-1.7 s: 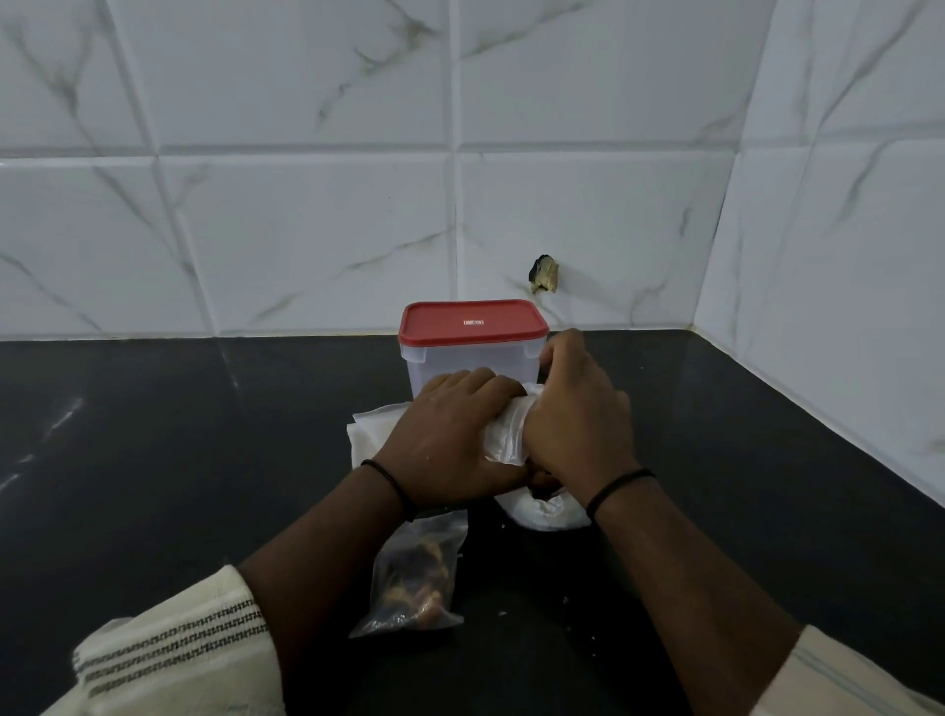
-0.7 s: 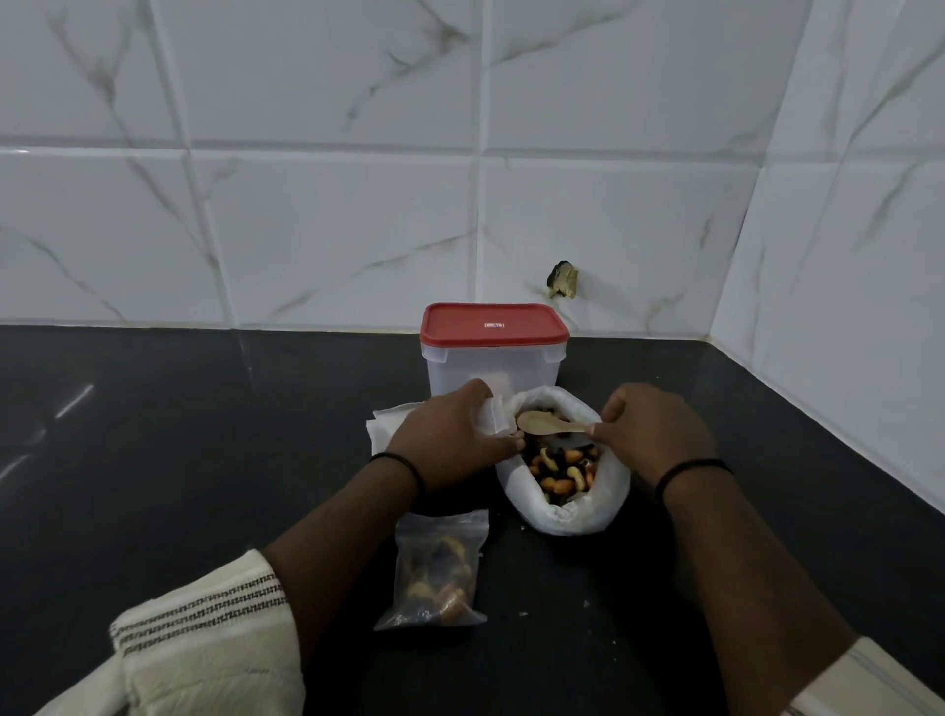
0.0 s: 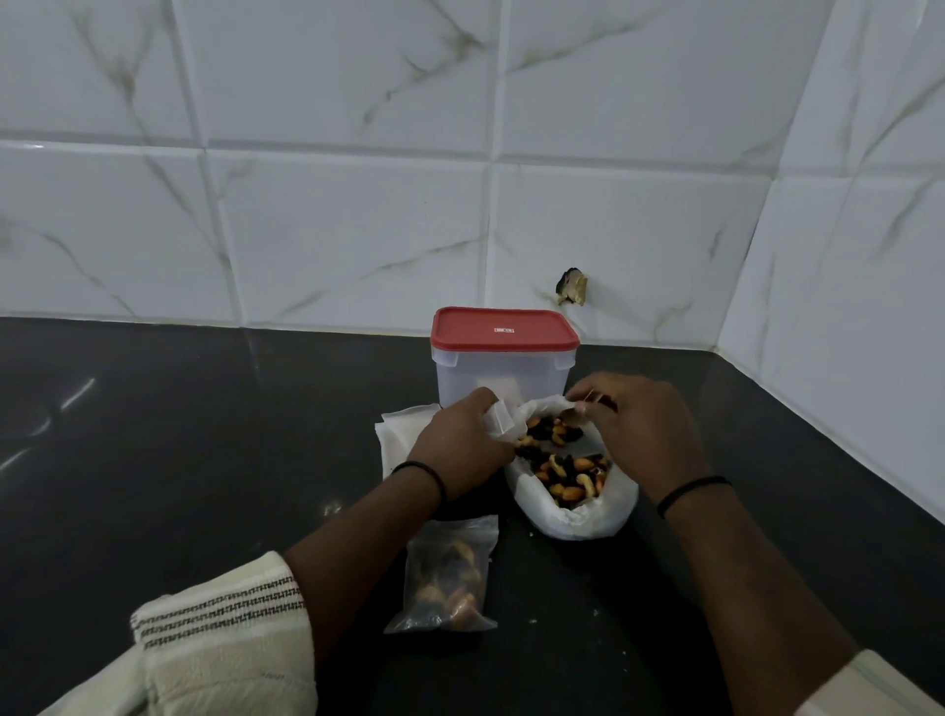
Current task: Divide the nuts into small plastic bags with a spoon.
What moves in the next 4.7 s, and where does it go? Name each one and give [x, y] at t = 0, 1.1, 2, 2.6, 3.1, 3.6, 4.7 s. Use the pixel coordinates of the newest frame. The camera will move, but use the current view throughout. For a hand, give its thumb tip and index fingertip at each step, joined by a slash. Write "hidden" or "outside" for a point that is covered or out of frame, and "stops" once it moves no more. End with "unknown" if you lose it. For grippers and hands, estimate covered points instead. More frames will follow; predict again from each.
small wooden spoon: [580, 412] [582, 414] [591, 404] [592, 419] [597, 411] [562, 389] [591, 411]
left hand: [512, 442]/[503, 417] [512, 439]/[504, 408] [512, 439]/[505, 410] [513, 441]/[507, 408] [518, 436]/[503, 404] [535, 430]/[511, 404] [517, 421]/[491, 398]
right hand: [581, 401]/[567, 396] [580, 401]/[568, 398] [598, 393]/[585, 389] [610, 397]/[608, 402] [626, 397]/[628, 400] [590, 371]/[583, 372] [611, 383]/[605, 390]

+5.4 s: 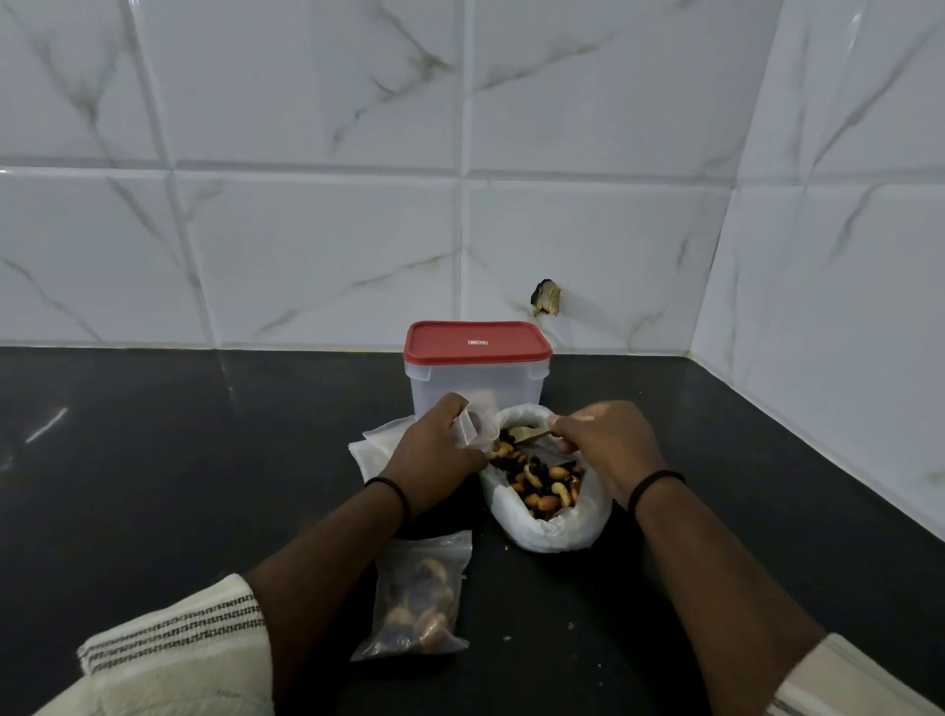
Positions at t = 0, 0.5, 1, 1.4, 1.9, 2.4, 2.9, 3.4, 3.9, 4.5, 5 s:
small wooden spoon: [539, 433] [545, 432] [564, 425] [532, 394] [514, 403] [576, 413] [550, 432] [549, 437] [555, 403] [518, 389] [548, 422]
right hand: [551, 419]/[555, 439] [565, 426]/[569, 435] [593, 416]/[599, 425] [564, 386]/[557, 391] [534, 408]/[523, 391] [597, 390]/[599, 405] [581, 411]/[582, 431] [586, 427]/[579, 433] [589, 404]/[585, 417] [547, 390]/[535, 382] [580, 409]/[566, 420]

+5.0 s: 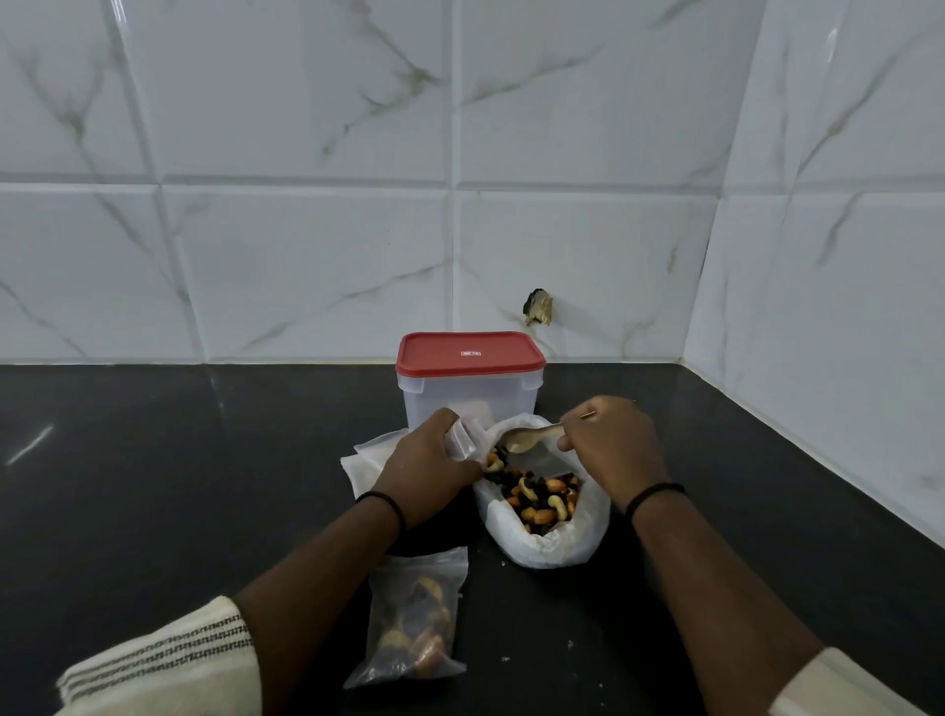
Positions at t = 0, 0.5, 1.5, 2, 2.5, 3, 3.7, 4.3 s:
small wooden spoon: [542, 433] [536, 445] [555, 426] [514, 414] [562, 417] [543, 448] stops
small clear zip bag: [465, 438] [464, 437] [466, 435] [463, 436] [438, 407] [460, 435] stops
left hand: [485, 460]/[469, 438] [479, 459]/[468, 433] [482, 457]/[466, 431] [487, 453]/[464, 427] [475, 408]/[448, 393] [480, 454]/[460, 425] stops
right hand: [574, 419]/[560, 430] [568, 441]/[557, 451] [595, 423]/[578, 434] [547, 417]/[525, 408] [598, 396]/[584, 404] [571, 425]/[566, 442] [585, 443]/[561, 448] [593, 437]/[569, 443]

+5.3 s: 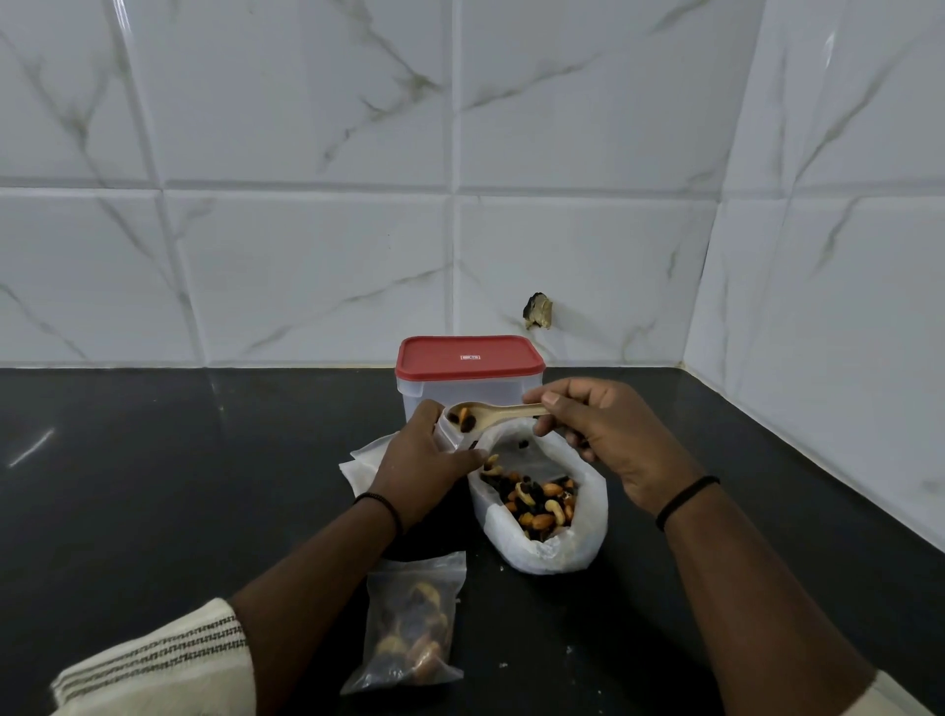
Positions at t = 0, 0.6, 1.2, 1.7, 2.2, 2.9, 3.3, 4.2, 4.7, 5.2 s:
small wooden spoon: [509, 413] [513, 396] [531, 455] [537, 460] [551, 449] [523, 426] [504, 426] [557, 445] [538, 464] [547, 433]
right hand: [549, 395]/[525, 400] [568, 383]/[544, 393] [566, 418]/[551, 439] [573, 437]/[563, 458] [591, 430]/[573, 447] [567, 405]/[545, 421] [543, 420]/[519, 413] [592, 408]/[582, 427] [573, 436]/[567, 462] [591, 415]/[572, 433]

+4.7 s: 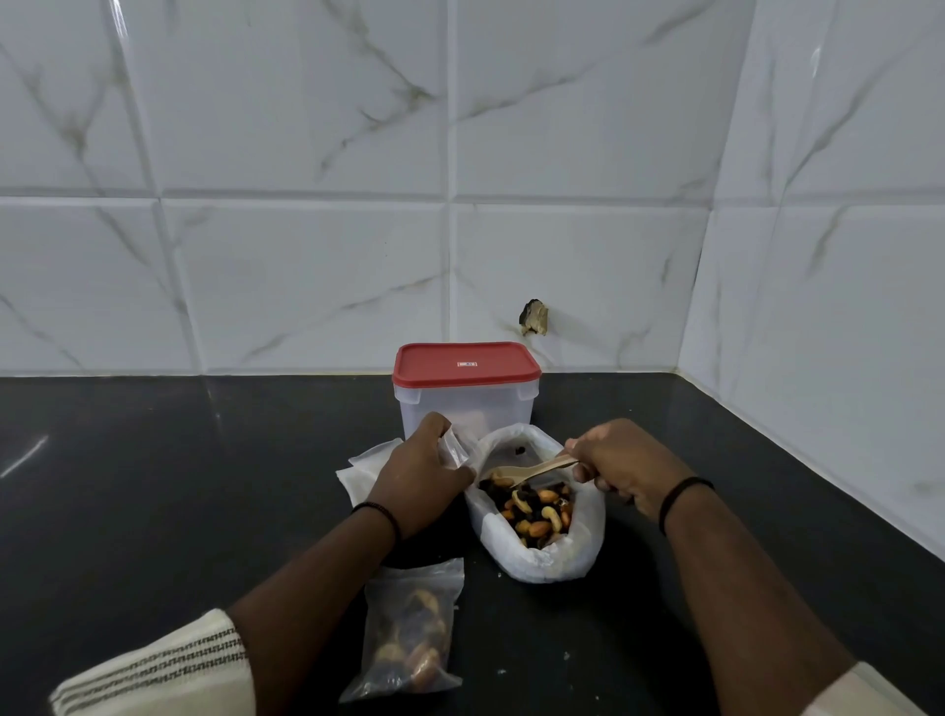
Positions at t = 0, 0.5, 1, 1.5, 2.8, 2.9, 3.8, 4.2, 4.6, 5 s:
small wooden spoon: [534, 469] [542, 439] [497, 422] [507, 377] [547, 453] [552, 447] [513, 400] [552, 446] [539, 468] [539, 468]
small clear zip bag: [456, 446] [462, 444] [458, 441] [438, 428] [461, 438] [460, 438] [456, 442] [429, 439] [441, 442] [442, 441]
left hand: [471, 466]/[456, 437] [479, 461]/[455, 430] [486, 451]/[458, 427] [475, 427]/[468, 417] [479, 462]/[460, 437] [479, 461]/[459, 436] [489, 461]/[466, 429] [438, 397]/[463, 403] [434, 400]/[484, 383] [431, 395]/[475, 369]
right hand: [569, 442]/[564, 467] [587, 421]/[568, 438] [535, 408]/[516, 410] [563, 374]/[545, 385] [581, 423]/[577, 439] [587, 415]/[584, 431] [551, 374]/[542, 372] [585, 414]/[586, 425] [524, 412]/[529, 419] [486, 463]/[490, 466]

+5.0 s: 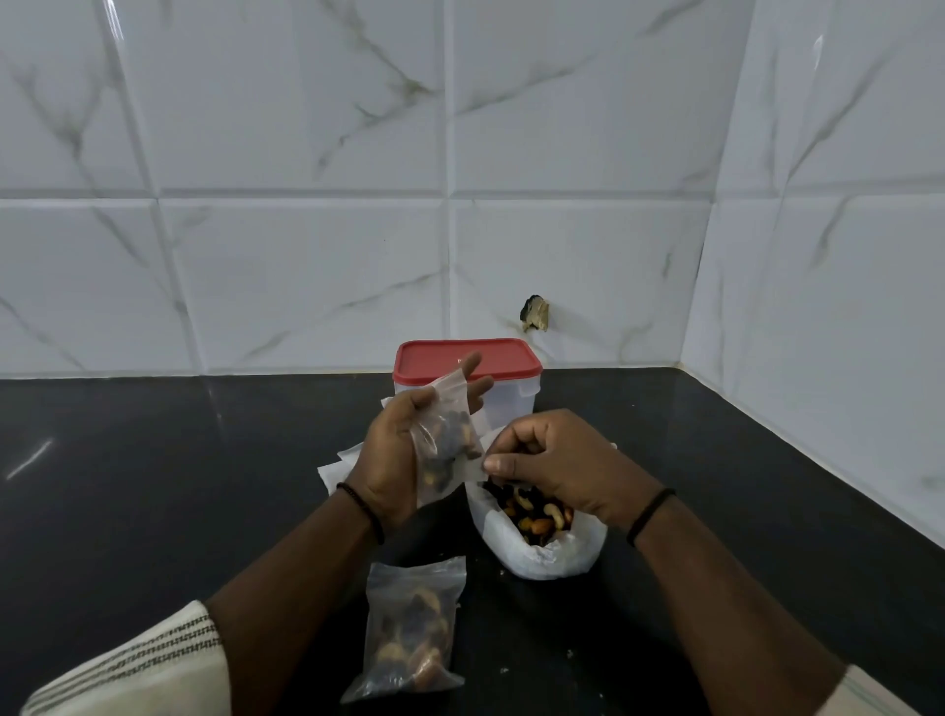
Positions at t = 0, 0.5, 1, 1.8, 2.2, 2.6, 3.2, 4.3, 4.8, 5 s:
small clear zip bag: [443, 438] [435, 430] [443, 434] [459, 444] [491, 431] [494, 436] [488, 446] [490, 451] [636, 468] [730, 526]
left hand: [431, 392]/[475, 366] [425, 384]/[463, 351] [436, 388]/[476, 359] [459, 398]/[505, 372] [464, 408]/[468, 417] [466, 406]/[467, 406] [465, 410]/[471, 415] [467, 415]/[470, 422] [589, 428]/[592, 436] [668, 479]/[665, 494]
right hand: [488, 460]/[491, 463] [477, 467]/[481, 468] [481, 470]/[485, 471] [491, 415]/[481, 425] [514, 402]/[517, 399] [520, 405]/[521, 405] [507, 413]/[509, 414] [512, 415]/[518, 416] [651, 411]/[651, 416] [739, 466]/[740, 471]

